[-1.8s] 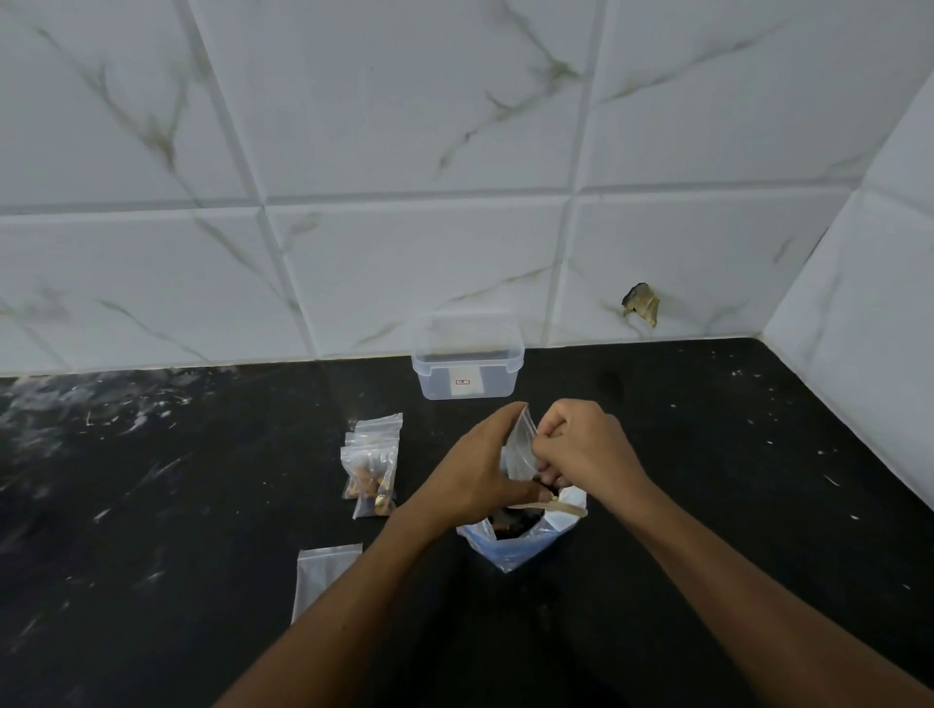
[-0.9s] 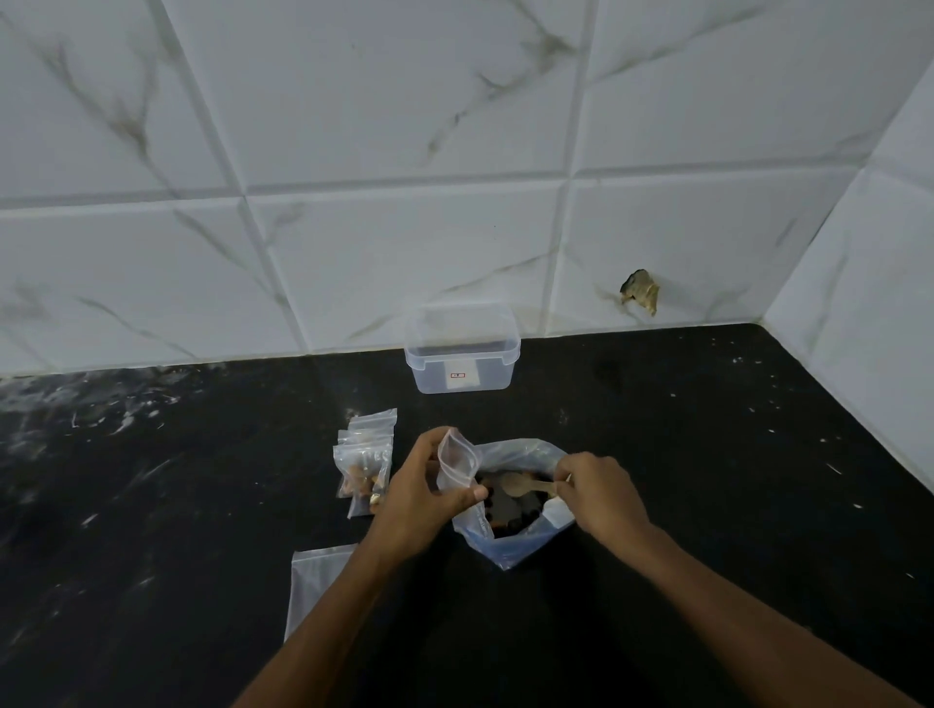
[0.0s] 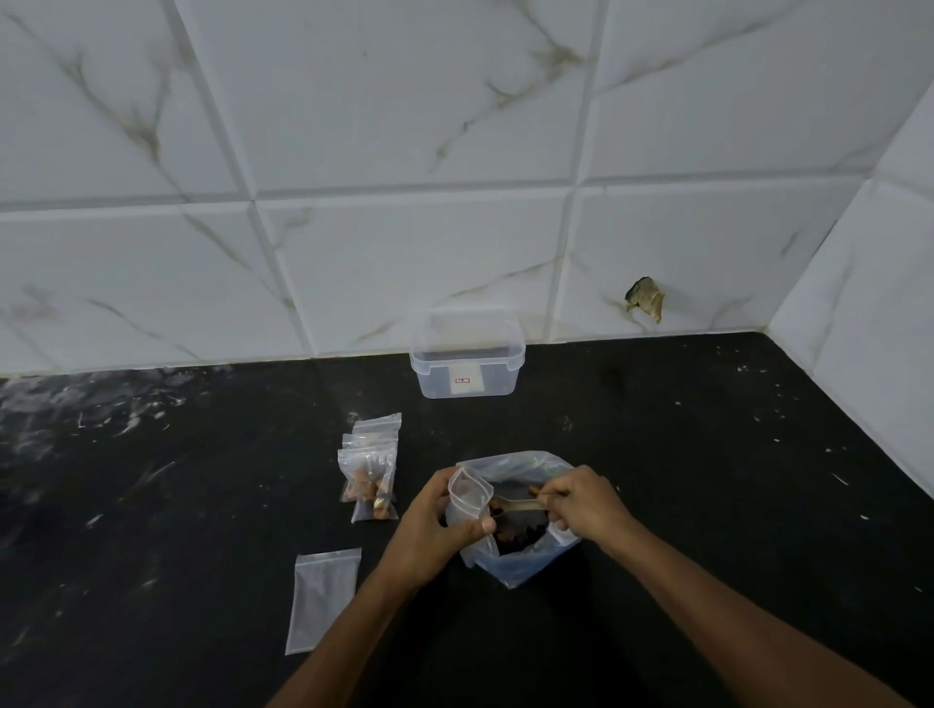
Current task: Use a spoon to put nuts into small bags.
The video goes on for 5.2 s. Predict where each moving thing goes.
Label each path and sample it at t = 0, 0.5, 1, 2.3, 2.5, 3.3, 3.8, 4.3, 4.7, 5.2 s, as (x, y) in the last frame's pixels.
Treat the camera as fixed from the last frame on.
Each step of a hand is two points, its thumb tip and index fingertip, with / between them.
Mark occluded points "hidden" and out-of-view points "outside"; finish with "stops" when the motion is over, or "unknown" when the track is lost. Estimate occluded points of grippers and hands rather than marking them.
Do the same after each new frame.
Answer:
wooden spoon: (525, 505) (553, 456) (528, 445) (531, 519) (524, 520) (555, 439) (516, 444) (561, 448) (561, 471) (562, 495)
small clear zip bag: (468, 505) (467, 474) (494, 461) (476, 488) (475, 490) (468, 464) (495, 454) (452, 465) (463, 483) (464, 488)
left hand: (494, 525)/(478, 470) (496, 491)/(468, 436) (526, 476)/(492, 429) (507, 506)/(487, 457) (504, 511)/(487, 463) (501, 480)/(473, 433) (522, 468)/(497, 428) (481, 473)/(458, 441) (492, 491)/(474, 457) (494, 497)/(474, 458)
right hand: (545, 497)/(534, 501) (597, 454)/(584, 457) (527, 445)/(527, 433) (550, 495)/(545, 506) (546, 511)/(533, 522) (602, 441)/(588, 443) (538, 484)/(541, 473) (579, 432)/(570, 435) (584, 514)/(574, 498) (589, 488)/(580, 484)

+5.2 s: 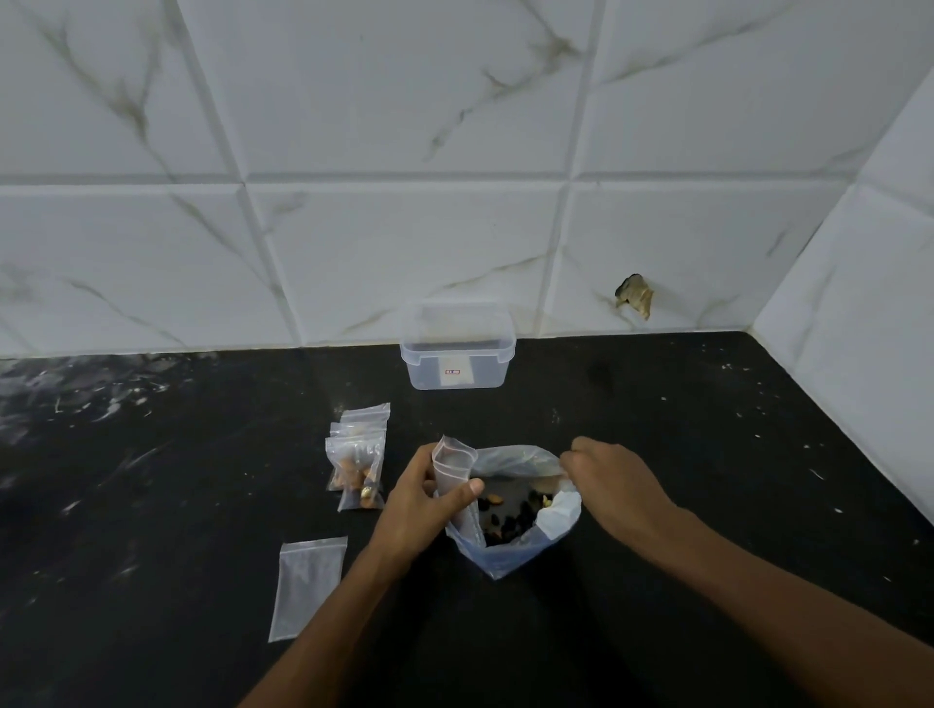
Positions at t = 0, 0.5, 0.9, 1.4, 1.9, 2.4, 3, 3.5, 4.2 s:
wooden spoon: (550, 485) (542, 495) (537, 511) (520, 520) (542, 480) (524, 412) (537, 405) (536, 510) (528, 508)
small clear zip bag: (454, 476) (456, 481) (452, 481) (457, 484) (444, 463) (475, 441) (457, 441) (452, 476) (448, 471)
left hand: (484, 485)/(464, 447) (487, 486)/(465, 451) (483, 490)/(464, 455) (488, 492)/(468, 460) (472, 471)/(451, 436) (506, 451)/(481, 409) (487, 449)/(464, 415) (480, 481)/(462, 450) (477, 479)/(457, 447)
right hand: (576, 478)/(568, 474) (559, 487)/(555, 492) (556, 494)/(554, 507) (542, 516)/(528, 525) (586, 485)/(570, 486) (554, 397)/(544, 405) (561, 404)/(552, 401) (547, 486)/(547, 493) (566, 507)/(552, 507)

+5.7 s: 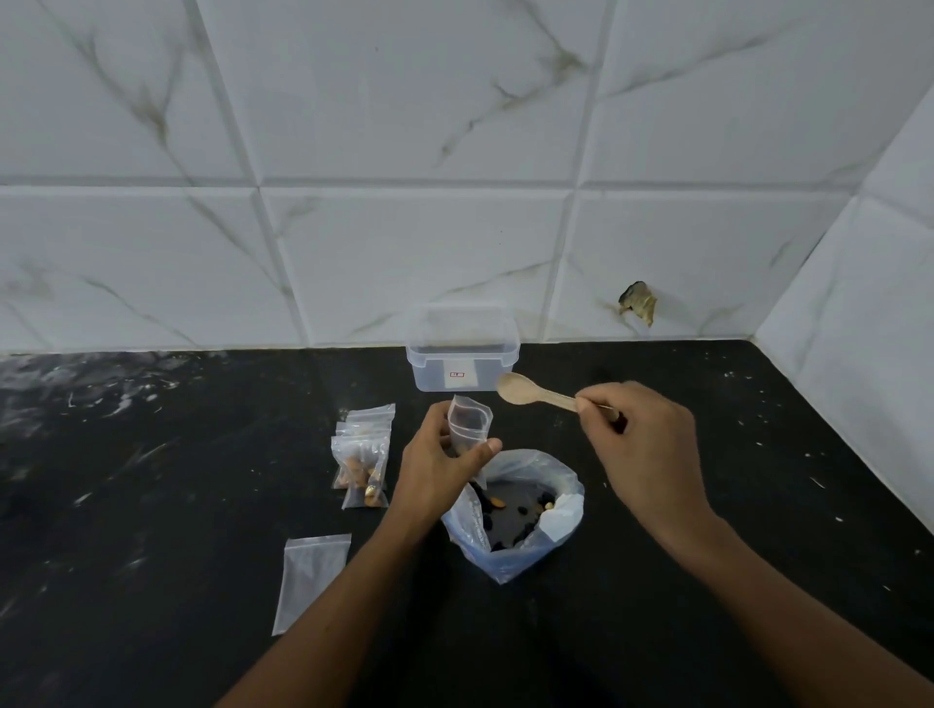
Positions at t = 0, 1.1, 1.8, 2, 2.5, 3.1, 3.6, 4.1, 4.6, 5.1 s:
wooden spoon: (552, 397) (540, 513) stops
small clear zip bag: (468, 434) (494, 449) (500, 464) stops
left hand: (497, 441)/(470, 406) (506, 463)/(492, 432) (482, 436)/(487, 443) (481, 436)/(485, 445) (496, 443)/(505, 443) (498, 444)/(501, 443) (480, 445)/(485, 443) (473, 443)/(477, 446) (484, 444)/(490, 449) (476, 445)/(482, 445)
right hand: (584, 407)/(576, 400) (517, 444)/(510, 449) (526, 442)/(522, 450) (519, 449)/(515, 441) (511, 451)/(504, 448) (510, 449)/(506, 443) (522, 451)/(520, 450) (526, 448)/(522, 449) (510, 452)/(506, 445) (516, 446)/(512, 447)

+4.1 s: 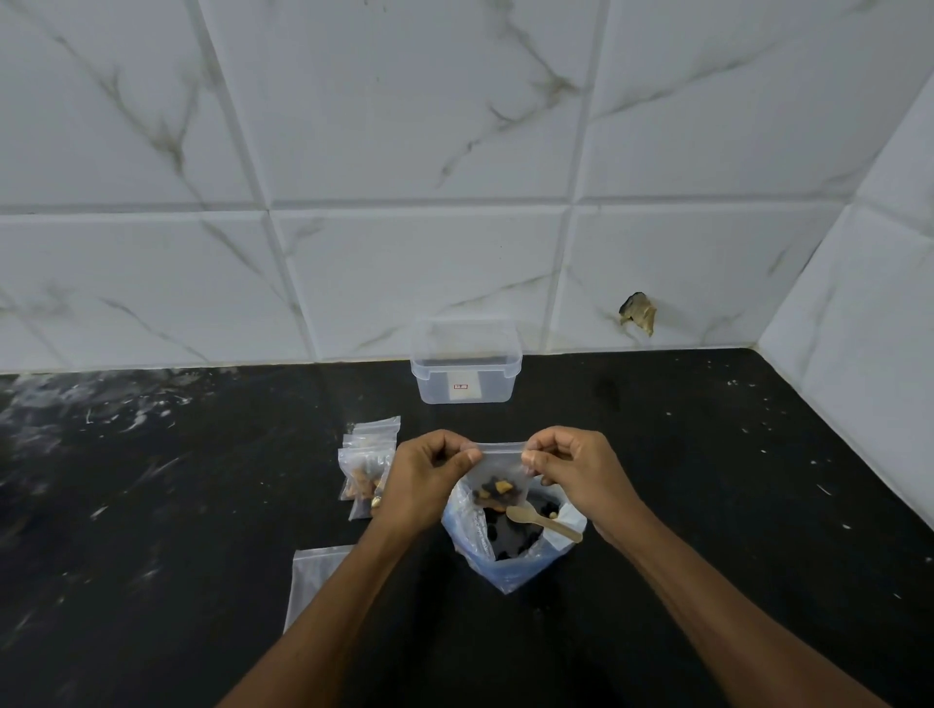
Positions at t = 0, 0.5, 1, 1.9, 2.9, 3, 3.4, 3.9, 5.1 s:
small clear zip bag: (498, 477) (496, 479) (498, 477) (491, 484) (399, 485) (390, 487) (379, 495) (377, 496) hidden
small clear zip bag: (312, 582) (312, 582) (312, 582) (312, 582) (312, 582) (312, 582) (312, 582) (312, 582) (399, 516)
left hand: (475, 452)/(478, 455) (486, 454)/(492, 458) (478, 455)/(483, 454) (467, 464)/(472, 464) (363, 478)/(370, 485) (352, 479)/(361, 484) (339, 486)/(354, 482) (329, 493)/(333, 476) (378, 464)/(388, 492)
right hand: (527, 456)/(523, 458) (512, 460)/(507, 453) (517, 455)/(513, 455) (513, 463)/(510, 467) (405, 499)/(411, 472) (392, 508)/(397, 484) (383, 505)/(389, 507) (382, 513)/(407, 503) (415, 521)/(418, 537)

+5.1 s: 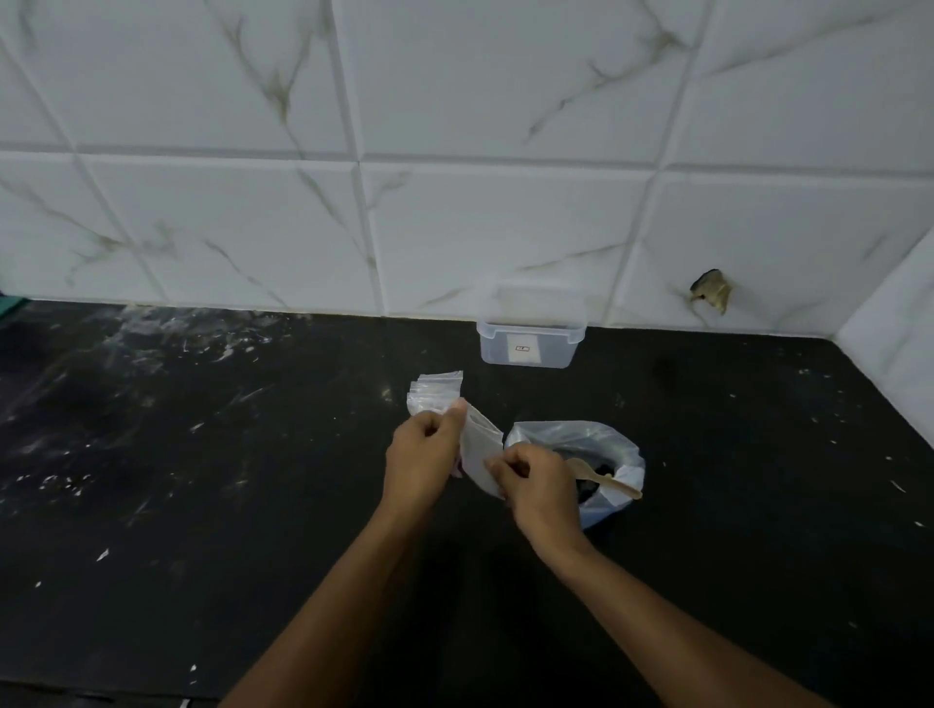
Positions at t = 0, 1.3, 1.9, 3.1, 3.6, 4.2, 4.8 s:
wooden spoon: (603, 480) (603, 480) (603, 480) (609, 460) (586, 487) (607, 462) (579, 467)
small clear zip bag: (480, 445) (580, 456) (562, 429) (550, 464) (552, 469) (537, 455) (533, 459)
left hand: (459, 401)/(464, 429) (563, 435)/(554, 443) (586, 454)/(569, 400) (577, 484)/(566, 441) (584, 486)/(566, 445) (569, 464)/(548, 425) (559, 469)/(545, 431)
right hand: (486, 458)/(489, 472) (590, 435)/(598, 449) (614, 413)/(622, 434) (607, 442)/(597, 436) (596, 455)/(590, 463) (634, 445)/(625, 460) (598, 461)/(584, 461)

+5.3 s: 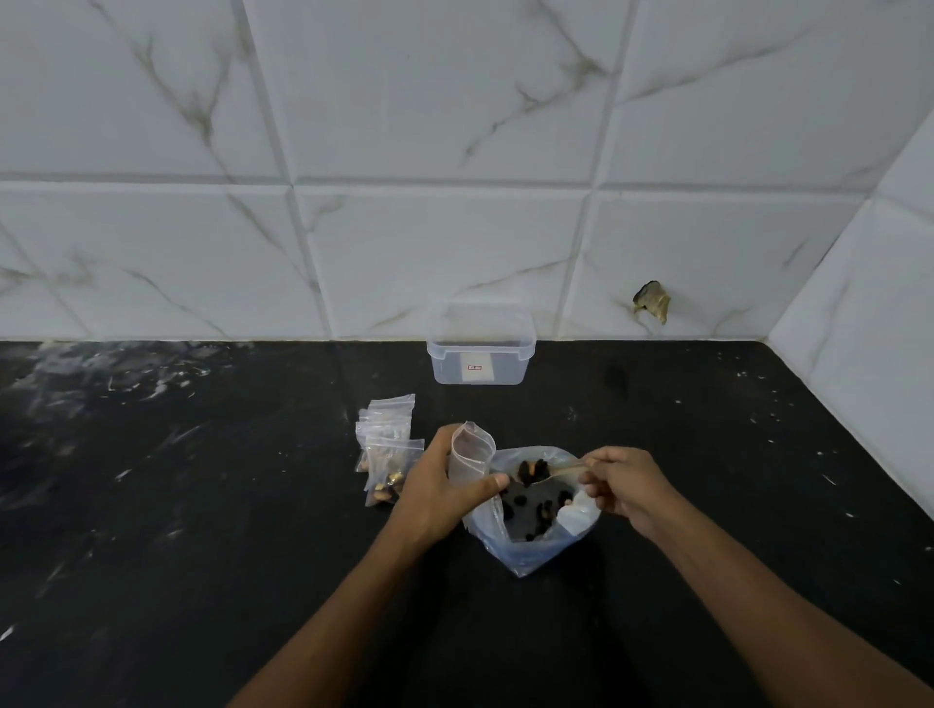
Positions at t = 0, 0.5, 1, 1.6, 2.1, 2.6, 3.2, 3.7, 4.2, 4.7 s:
wooden spoon: (563, 470) (553, 415) (534, 406) (551, 493) (520, 499) (547, 481) (536, 418) (561, 416) (552, 486) (519, 486)
small clear zip bag: (470, 461) (501, 451) (490, 447) (469, 480) (475, 483) (456, 469) (490, 445) (459, 442) (453, 469) (465, 471)
left hand: (506, 476)/(480, 428) (540, 469)/(506, 419) (531, 466)/(491, 414) (504, 492)/(482, 451) (506, 498)/(485, 453) (492, 478)/(466, 443) (523, 464)/(498, 416) (493, 456)/(466, 418) (483, 480)/(470, 456) (495, 486)/(481, 452)
right hand: (592, 469)/(575, 467) (583, 398)/(566, 405) (544, 402)/(538, 403) (575, 483)/(568, 506) (542, 494)/(525, 494) (576, 486)/(564, 480) (562, 406)/(547, 412) (584, 413)/(572, 410) (574, 477)/(566, 498) (541, 482)/(526, 484)

